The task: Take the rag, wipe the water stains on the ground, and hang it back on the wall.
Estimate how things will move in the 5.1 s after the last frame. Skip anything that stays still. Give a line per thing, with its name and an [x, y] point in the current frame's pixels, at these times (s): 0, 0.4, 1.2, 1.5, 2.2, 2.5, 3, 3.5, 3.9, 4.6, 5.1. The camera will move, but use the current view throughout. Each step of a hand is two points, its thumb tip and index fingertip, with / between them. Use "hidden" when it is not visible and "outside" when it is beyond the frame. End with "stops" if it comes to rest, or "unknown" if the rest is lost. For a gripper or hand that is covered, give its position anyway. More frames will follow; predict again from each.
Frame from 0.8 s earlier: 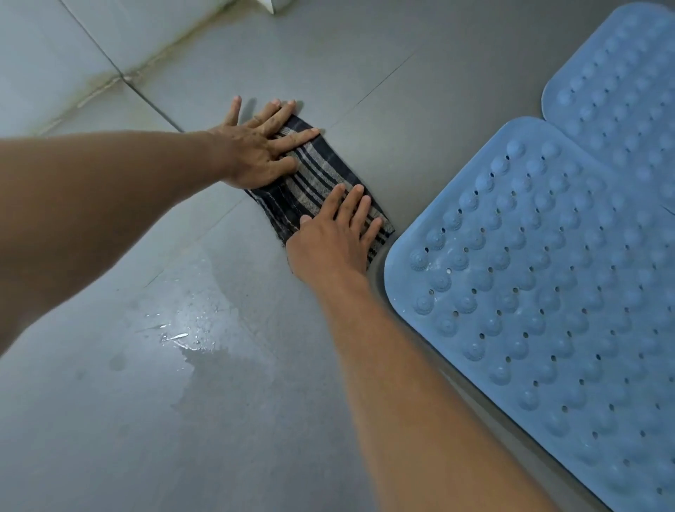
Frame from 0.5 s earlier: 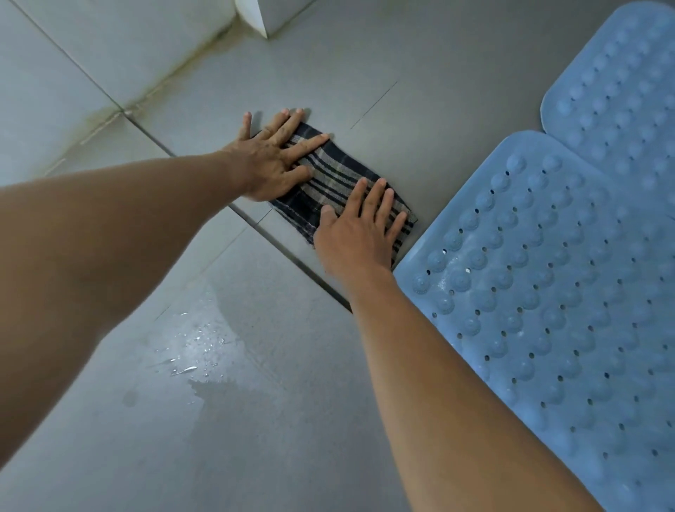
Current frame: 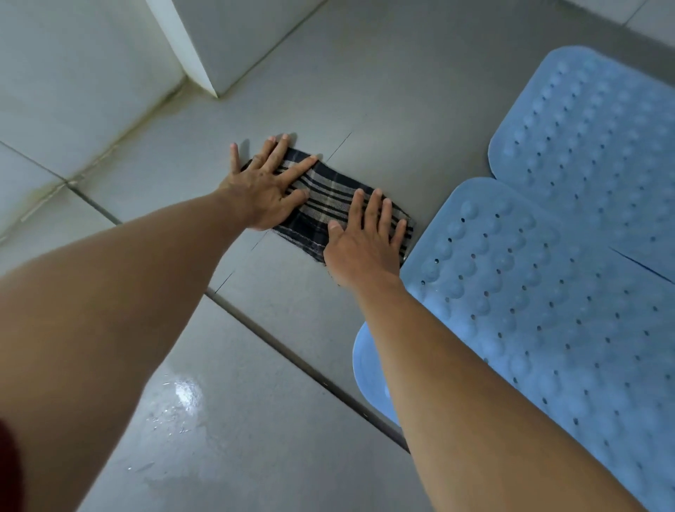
dark plaid rag: [326, 204] [349, 175] [358, 158] [374, 138] [433, 75] [456, 53] [480, 26] [494, 19] outside outside hidden
left hand: [310, 186]/[317, 150] [337, 155]/[343, 121] [346, 145]/[349, 112] [362, 120]/[369, 90] [424, 59]/[434, 30] [452, 35]/[462, 9] [469, 6]/outside outside outside outside unknown
right hand: [341, 221]/[365, 190] [361, 192]/[386, 164] [372, 168]/[399, 142] [389, 145]/[415, 123] [444, 82]/[468, 65] [467, 55]/[489, 40] [496, 27]/[516, 14] [532, 19]/outside outside unknown

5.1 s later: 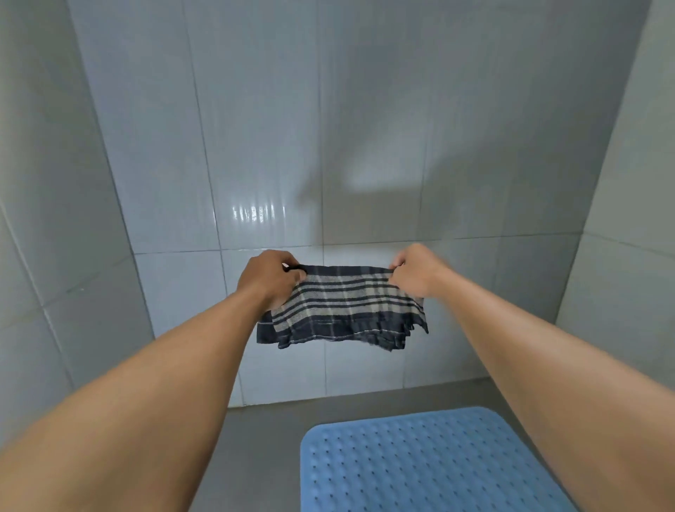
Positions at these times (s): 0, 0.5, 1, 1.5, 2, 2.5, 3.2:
dark plaid rag: [343, 305] [565, 80] outside outside outside outside outside
left hand: [305, 268]/[303, 271] [500, 41]/[496, 51] outside outside outside outside outside
right hand: [401, 275]/[392, 278] [662, 27]/[629, 38] outside outside outside outside outside

